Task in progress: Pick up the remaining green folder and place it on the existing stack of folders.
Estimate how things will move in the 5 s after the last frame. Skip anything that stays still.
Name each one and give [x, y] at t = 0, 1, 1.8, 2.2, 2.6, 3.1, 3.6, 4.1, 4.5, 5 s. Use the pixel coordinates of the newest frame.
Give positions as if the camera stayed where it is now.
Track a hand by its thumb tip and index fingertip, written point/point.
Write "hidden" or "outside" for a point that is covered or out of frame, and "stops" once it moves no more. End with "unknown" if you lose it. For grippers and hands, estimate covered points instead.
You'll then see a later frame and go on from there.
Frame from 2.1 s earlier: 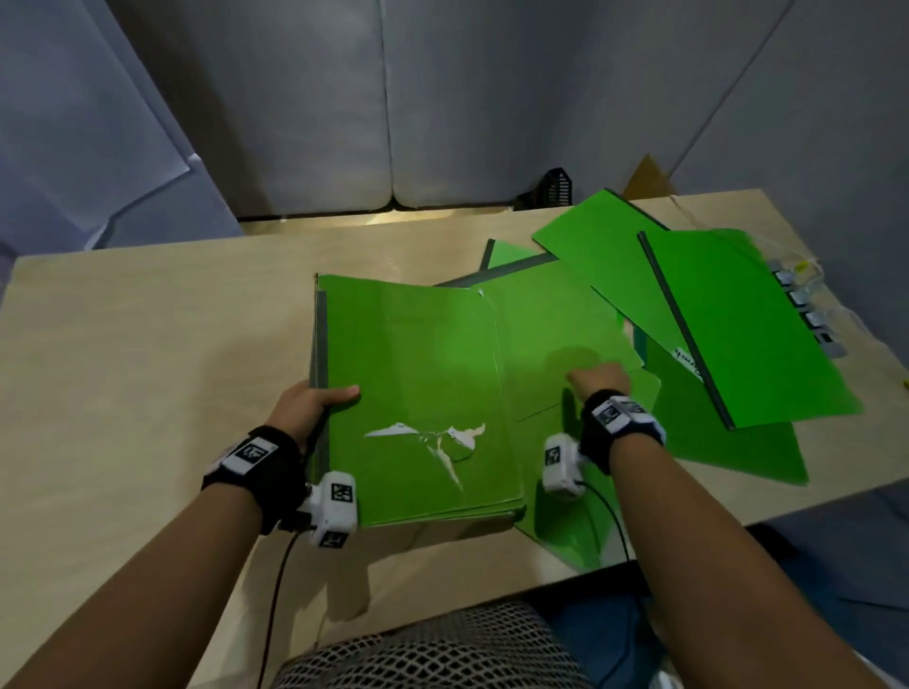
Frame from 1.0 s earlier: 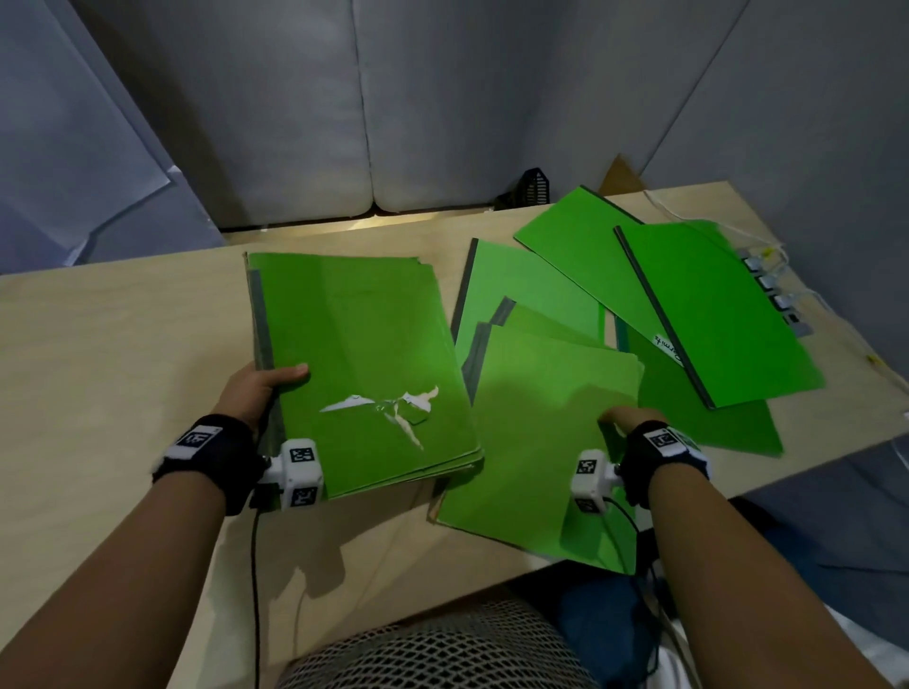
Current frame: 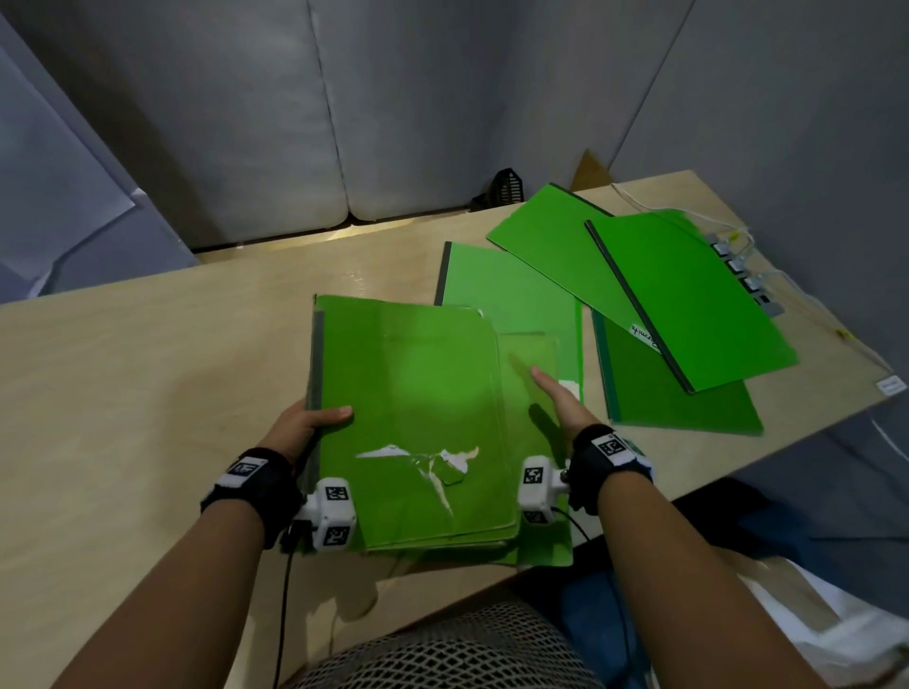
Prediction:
stack of green folders with torn cover: [412, 419] [394, 392] [370, 260] [439, 262] [474, 284] [466, 378] [468, 409] stops
olive green folder with grey spine: [528, 433] [431, 522] hidden hidden hidden hidden hidden hidden hidden hidden
pale green folder with black spine: [517, 305] [516, 338] [477, 392] [456, 292] stops
bright green folder with dark spine: [689, 298] [689, 298] [689, 298] [689, 298] [689, 298] [689, 298] [689, 298] [688, 304] [674, 322] [662, 321]
dark green folder with teal spine: [665, 386] [665, 386] [665, 386] [665, 386] [665, 386] [665, 386] [665, 386] [704, 403] [699, 414] [727, 419]
left hand: [351, 413]/[355, 398] [348, 391]/[332, 371] [367, 257]/[305, 219] [429, 283]/[380, 224] [458, 285]/[400, 232] [413, 372]/[385, 345] [464, 423]/[430, 351] [457, 435]/[427, 358] stops
right hand: [530, 364]/[542, 380] [514, 392]/[544, 350] [503, 451]/[518, 384] [553, 398]/[569, 375] [564, 317]/[544, 325] [528, 361]/[561, 362] [599, 364]/[630, 354] [582, 377]/[627, 350] [572, 372]/[632, 329] [576, 368]/[605, 349]

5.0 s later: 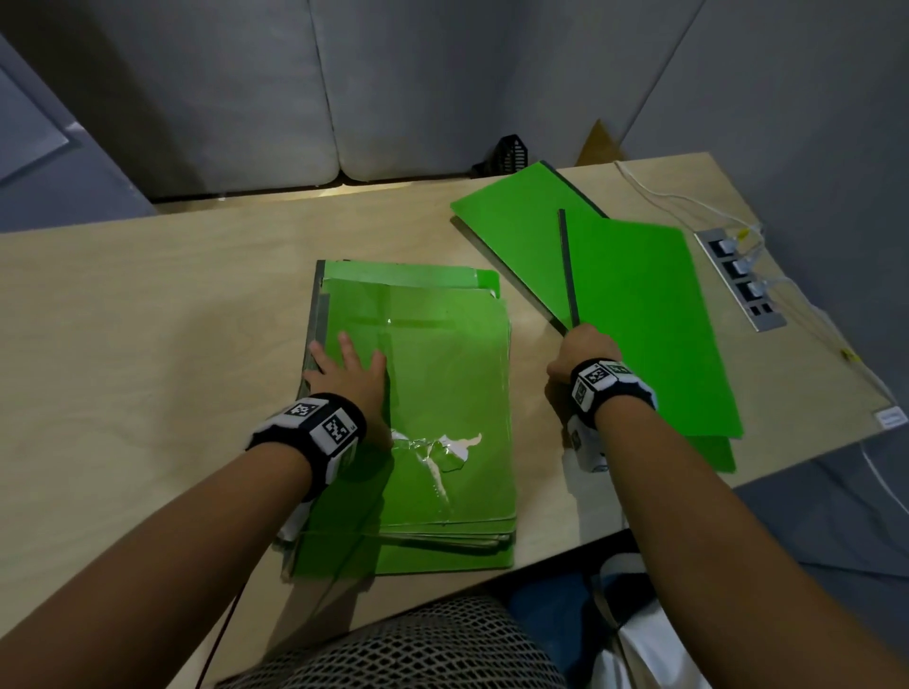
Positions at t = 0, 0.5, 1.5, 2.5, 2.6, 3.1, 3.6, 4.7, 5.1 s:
stack of green folders with torn cover: [416, 403] [416, 403] [416, 403] [416, 403] [416, 403] [416, 403] [416, 403] [339, 360] [336, 354]
pale green folder with black spine: [409, 274] hidden hidden hidden hidden hidden hidden [342, 269] [343, 268]
bright green folder with dark spine: [646, 324] [522, 338] [378, 221] [375, 380] [380, 373] [404, 356] [439, 415] [456, 417] [456, 414]
green folder with white label: [520, 230] [372, 234] [328, 410] [336, 585] [352, 574] [557, 497] hidden hidden hidden
dark green folder with teal spine: [696, 452] [629, 482] [462, 557] [462, 557] [462, 557] [462, 557] [462, 557] [351, 300] [352, 292]
left hand: [393, 439]/[374, 349] [410, 426]/[373, 345] [295, 396]/[298, 381] [319, 405]/[286, 394] [321, 401]/[285, 394] [435, 245]/[441, 217] [352, 350]/[350, 354] [353, 382]/[318, 412] [354, 382]/[334, 397]
right hand: [544, 369]/[579, 351] [437, 398]/[455, 387] [426, 304]/[421, 257] [472, 382]/[484, 383] [486, 357]/[488, 361] [492, 255]/[483, 238] [536, 360]/[576, 364] [502, 395]/[546, 404] [500, 393]/[547, 400]

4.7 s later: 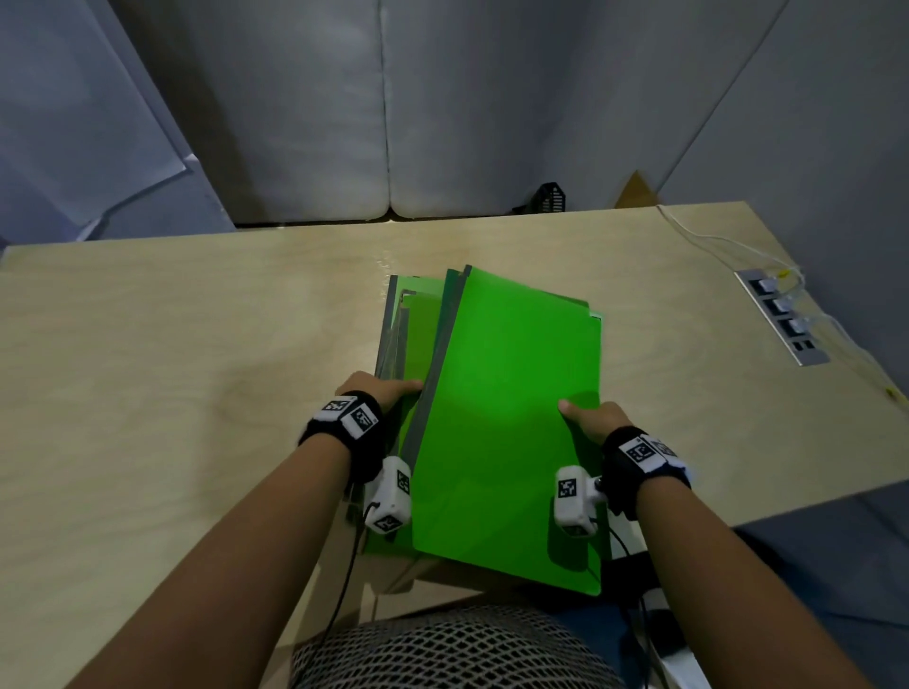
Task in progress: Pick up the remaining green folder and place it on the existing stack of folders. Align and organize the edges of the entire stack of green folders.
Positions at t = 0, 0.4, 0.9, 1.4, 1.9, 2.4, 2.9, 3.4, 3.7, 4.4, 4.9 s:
stack of green folders with torn cover: [409, 362] [406, 355] [410, 344] [419, 329] [451, 294] [456, 314] [503, 327] [513, 290] [515, 305] [507, 326] [504, 332]
pale green folder with black spine: [415, 284] [415, 282] [418, 274] [429, 248] [449, 95] [449, 103] [533, 116] [525, 81] [539, 115] [529, 138] [539, 141]
bright green folder with dark spine: [511, 423] [511, 421] [507, 414] [512, 398] [644, 292] [789, 249] hidden hidden hidden hidden hidden
dark green folder with teal spine: [449, 298] [447, 293] [451, 283] [467, 259] [543, 161] hidden hidden hidden hidden hidden hidden
left hand: [427, 379]/[389, 407] [429, 379]/[404, 395] [446, 353]/[424, 371] [442, 344]/[404, 354] [403, 285]/[389, 265] [389, 296]/[372, 264] [412, 310]/[398, 251] [426, 290]/[404, 220] [457, 280]/[424, 217] [402, 160]/[414, 149] [404, 151]/[426, 160]
right hand: [558, 403]/[597, 418] [555, 402]/[596, 415] [556, 399]/[594, 414] [563, 388]/[597, 408] [705, 295]/[728, 288] [823, 289]/[875, 299] [659, 279]/[609, 272] [593, 289]/[618, 251] [587, 287]/[611, 247] [649, 188]/[648, 182] [648, 227]/[641, 201]

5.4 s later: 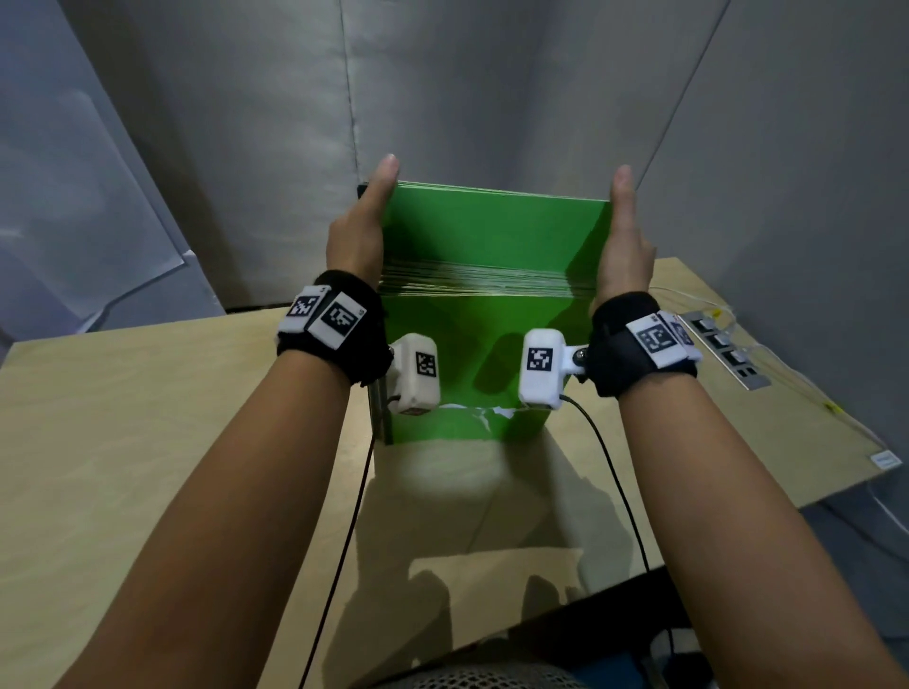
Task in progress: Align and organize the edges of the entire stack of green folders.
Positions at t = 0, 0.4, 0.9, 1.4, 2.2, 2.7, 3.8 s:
stack of green folders with torn cover: [480, 358] [478, 354] [479, 356] [474, 356] [472, 358] [472, 342] [549, 355]
pale green folder with black spine: [491, 230] [494, 229] [498, 226] [493, 223] [493, 226] [488, 206] [516, 278]
left hand: [396, 150]/[396, 194] [405, 161]/[421, 194] [414, 246]/[398, 239] [349, 232]/[408, 239] [423, 384]/[403, 320] [419, 375]/[390, 331] [546, 354]/[490, 368]
right hand: [621, 175]/[597, 228] [613, 182]/[601, 206] [627, 239]/[620, 244] [597, 250]/[580, 257] [527, 381]/[571, 337] [523, 383]/[542, 359] [610, 361]/[620, 357]

